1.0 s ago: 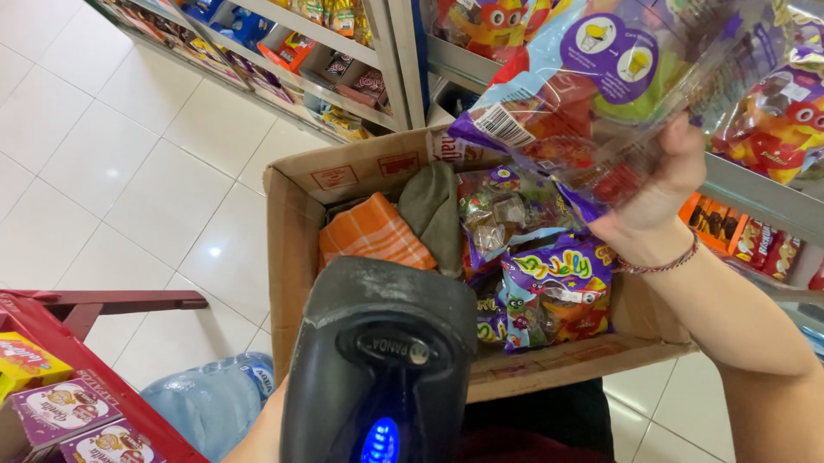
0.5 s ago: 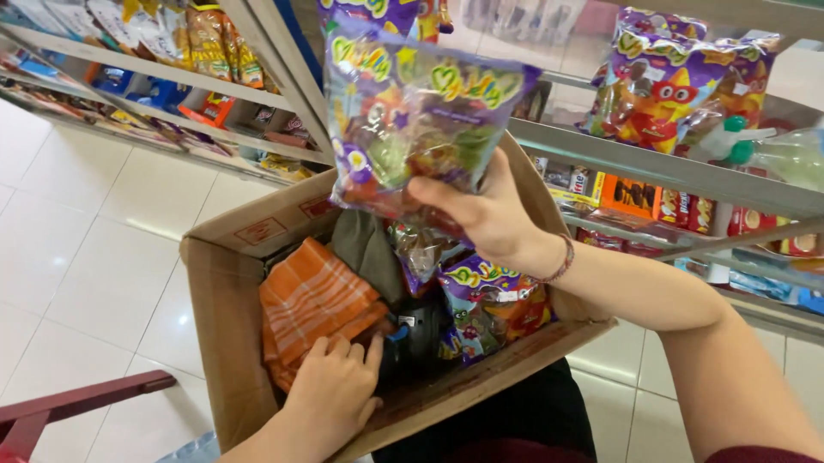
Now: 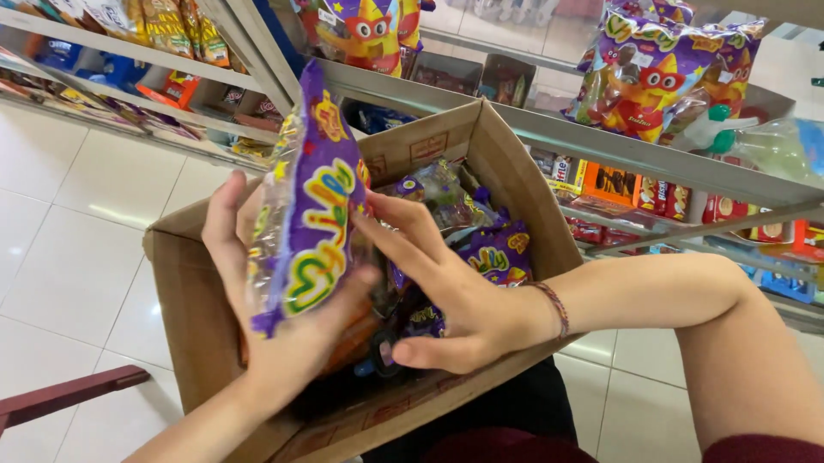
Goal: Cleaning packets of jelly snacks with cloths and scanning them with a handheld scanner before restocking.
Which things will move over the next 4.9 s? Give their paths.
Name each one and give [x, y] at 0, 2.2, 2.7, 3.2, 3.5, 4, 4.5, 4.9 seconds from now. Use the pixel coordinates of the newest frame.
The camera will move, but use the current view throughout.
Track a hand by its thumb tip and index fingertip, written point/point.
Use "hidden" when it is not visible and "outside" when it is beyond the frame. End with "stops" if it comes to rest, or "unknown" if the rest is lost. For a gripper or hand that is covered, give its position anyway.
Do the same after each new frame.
olive green cloth: [359, 244] [359, 244] [359, 244] [353, 237] [350, 233] [281, 198] [335, 207] [304, 184]
purple jelly snack packet: [440, 199] [440, 199] [440, 199] [427, 202] [473, 183] [487, 144] [456, 109] [456, 103]
left hand: [377, 282]/[246, 192] [336, 199]/[336, 173] [397, 217]/[436, 199] [370, 221]/[376, 177] [325, 195]/[328, 174] [244, 198]/[252, 176] [298, 261]/[300, 224] [288, 260]/[198, 163]

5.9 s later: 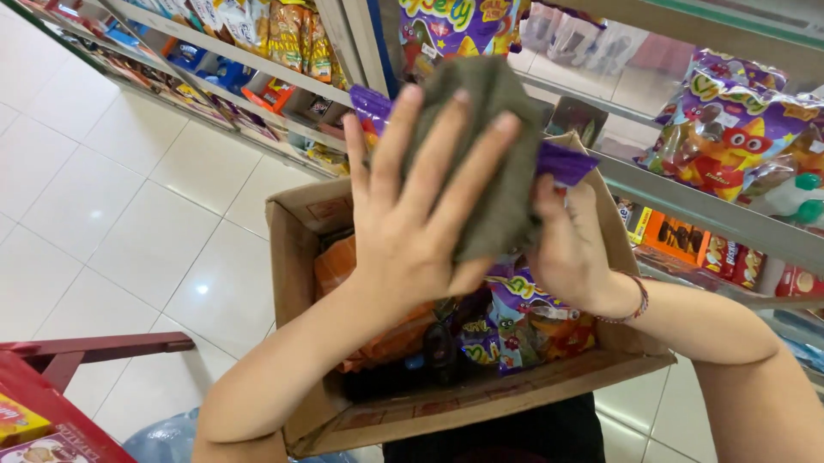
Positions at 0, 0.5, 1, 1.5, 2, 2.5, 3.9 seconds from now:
olive green cloth: [476, 154] [506, 267] [495, 190] [423, 240] [268, 195] [274, 220] [407, 138]
purple jelly snack packet: [476, 161] [544, 131] [600, 127] [558, 186] [432, 167] [497, 168] [523, 204]
left hand: [509, 219]/[500, 127] [476, 309]/[501, 283] [505, 270]/[529, 216] [372, 175]/[452, 162] [315, 215]/[280, 159] [335, 275]/[300, 232] [452, 203]/[444, 139]
right hand: [538, 204]/[526, 178] [701, 88]/[625, 33] [698, 147]/[609, 101] [646, 189]/[635, 145] [575, 282]/[492, 200] [498, 212]/[498, 180] [564, 194]/[518, 162]

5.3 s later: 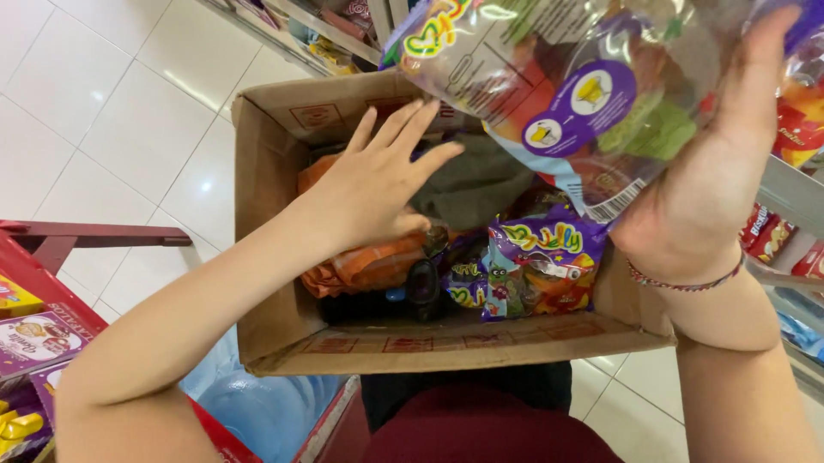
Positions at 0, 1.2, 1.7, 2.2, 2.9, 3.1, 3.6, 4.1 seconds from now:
orange plaid cloth: [360, 257] [517, 116] [522, 211] [503, 218] [285, 141] [428, 200] [452, 187] [492, 223]
purple jelly snack packet: [573, 90] hidden [533, 36] [523, 51] outside [533, 103] [492, 88] [460, 100]
left hand: [425, 224]/[456, 140] [535, 184]/outside [542, 207]/[591, 137] [551, 227]/[593, 188] [371, 129]/[405, 117] [465, 243]/[459, 224] [509, 176]/[507, 85] [538, 246]/[598, 194]
right hand: [764, 50]/outside [552, 160]/[540, 142] [654, 102]/[577, 54] [677, 96]/[594, 8] [568, 61]/[560, 16] [644, 47]/[541, 40] [539, 234]/[489, 150] [506, 227]/[500, 136]

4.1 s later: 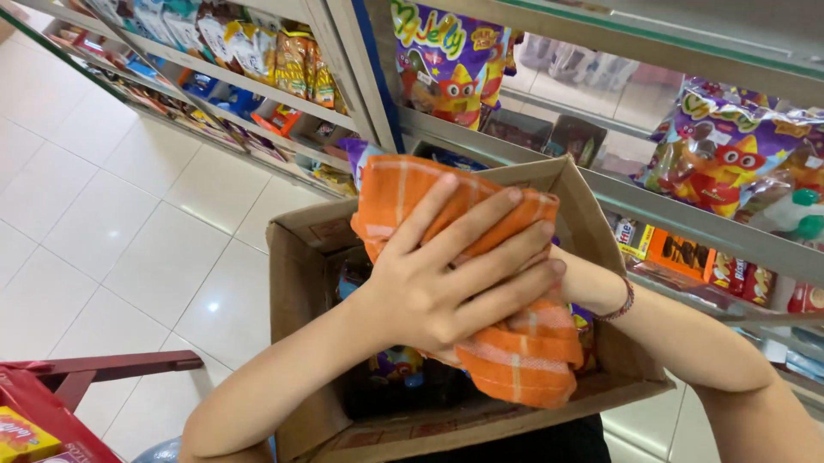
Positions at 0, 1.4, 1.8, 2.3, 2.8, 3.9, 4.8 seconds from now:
black handheld barcode scanner: [415, 385] [415, 385] [415, 385] [415, 385] [422, 361] [431, 429] [432, 366]
orange plaid cloth: [476, 277] [366, 293] stops
purple jelly snack packet: [444, 193] [489, 216] [458, 205] [485, 174] [533, 161] [561, 138] [538, 143]
left hand: [511, 287]/[541, 243] [395, 212]/[427, 197] [442, 271]/[420, 207] [395, 365]/[374, 362] [406, 390]/[396, 356] outside/[402, 416] [423, 410]/[416, 347]
right hand: [498, 286]/[480, 215] [566, 233]/[512, 180] [495, 279]/[484, 166] [530, 170]/[496, 153] [589, 177]/[546, 167] [619, 164]/[576, 129] [562, 174]/[561, 122]

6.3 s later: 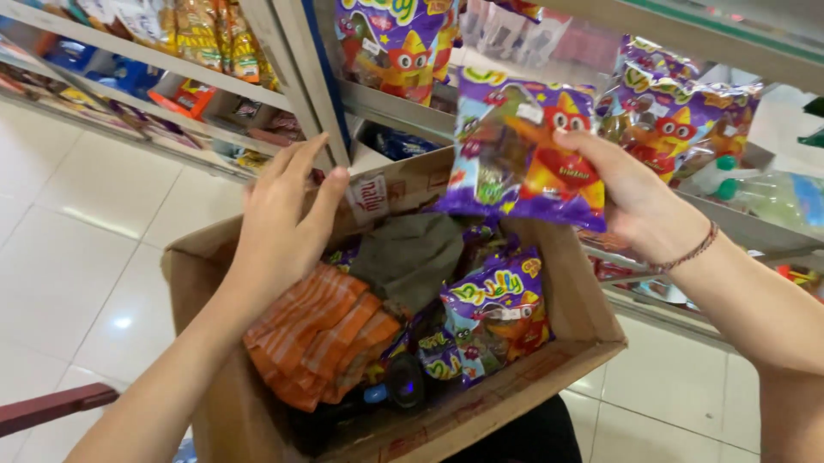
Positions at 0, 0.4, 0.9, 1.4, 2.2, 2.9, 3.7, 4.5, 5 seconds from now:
olive green cloth: [407, 257] [407, 257] [407, 257] [407, 257] [440, 252] [334, 204] [320, 225] [325, 245] [401, 269]
purple jelly snack packet: [525, 148] [513, 38] [502, 20] [508, 29] hidden hidden hidden hidden hidden
purple jelly snack packet: [496, 315] [496, 315] [496, 315] [496, 315] [496, 315] [502, 313] [438, 194] [399, 230] [451, 179]
left hand: [339, 174]/[326, 141] [357, 207]/[347, 169] [366, 231]/[358, 187] [370, 240]/[367, 198] [426, 287]/[455, 234] [321, 188]/[345, 171] [364, 243]/[359, 208] [372, 329]/[359, 258] [376, 316]/[406, 271]
right hand: [557, 141]/[535, 143] [534, 22]/[539, 9] outside [511, 3]/outside [472, 240]/[459, 203] [520, 316]/[541, 289] [569, 198]/[422, 161] [501, 217]/[427, 193] [608, 162]/[483, 136]

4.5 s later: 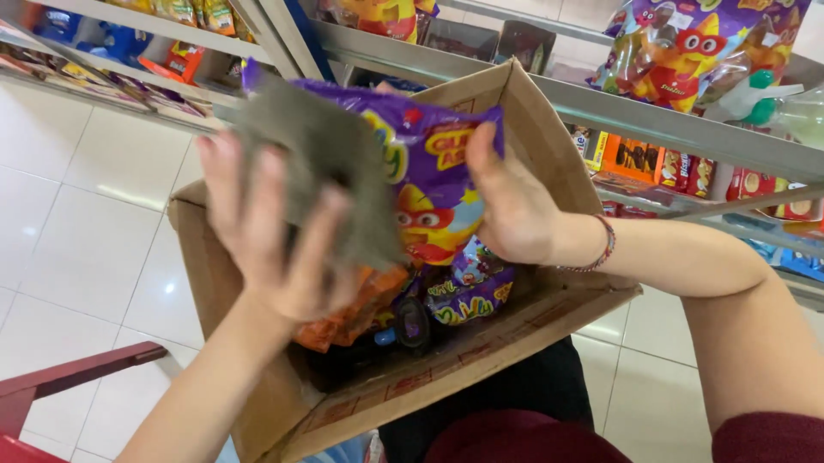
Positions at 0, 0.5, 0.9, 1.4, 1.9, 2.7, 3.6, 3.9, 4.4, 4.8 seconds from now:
olive green cloth: [322, 167] [403, 197] [456, 106] [459, 207] [394, 249] [427, 123] [416, 152] [384, 241] [454, 63] [380, 131]
purple jelly snack packet: [406, 174] [452, 110] [526, 117] [435, 109] [488, 85] [516, 118] [448, 104] [467, 122] [509, 144] [582, 87]
left hand: [369, 234]/[348, 161] [378, 234]/[401, 184] [510, 196]/outside [481, 254]/[522, 198] [362, 209]/[386, 168] [445, 234]/[432, 80] [466, 208]/[506, 160] [390, 308]/[424, 276] [414, 132]/[449, 64] [363, 179]/[384, 127]
right hand: [495, 123]/[420, 112] [595, 30]/[467, 32] [574, 95]/[450, 56] [569, 80]/[468, 104] [645, 25]/outside [559, 73]/[454, 52] [578, 60]/[466, 66] [613, 35]/[493, 36] [604, 49]/[472, 49] [712, 36]/[621, 8]

